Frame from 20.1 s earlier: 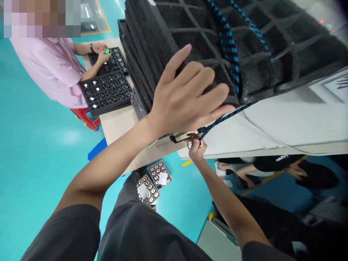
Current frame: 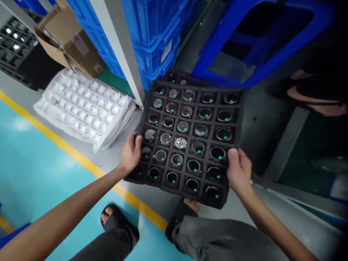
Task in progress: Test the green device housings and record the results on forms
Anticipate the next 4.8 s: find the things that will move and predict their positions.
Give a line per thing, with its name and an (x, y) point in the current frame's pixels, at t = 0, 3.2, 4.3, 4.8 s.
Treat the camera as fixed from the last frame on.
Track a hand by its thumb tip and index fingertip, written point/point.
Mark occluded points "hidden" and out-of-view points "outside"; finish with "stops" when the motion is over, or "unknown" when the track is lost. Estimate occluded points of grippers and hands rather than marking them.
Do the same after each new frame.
large black foam tray of housings: (184, 141) (99, 208) hidden hidden
large black foam tray of housings: (179, 79) (152, 189) (123, 193) (123, 193)
black foam tray with yellow tag: hidden (159, 121) (159, 121) (182, 119)
left hand: (141, 137)/(142, 137) (116, 222)/(118, 216) (110, 191)/(107, 188) unknown
right hand: (233, 152)/(225, 156) (197, 198)/(202, 180) (179, 160)/(179, 153) (207, 129)/(207, 127)

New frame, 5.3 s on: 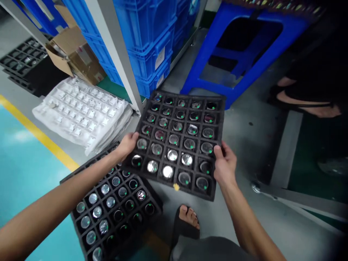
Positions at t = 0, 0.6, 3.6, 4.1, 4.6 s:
black foam tray with yellow tag: (177, 141) (100, 219) (106, 211) stops
right hand: (215, 146)/(217, 141) (137, 192)/(136, 179) unknown

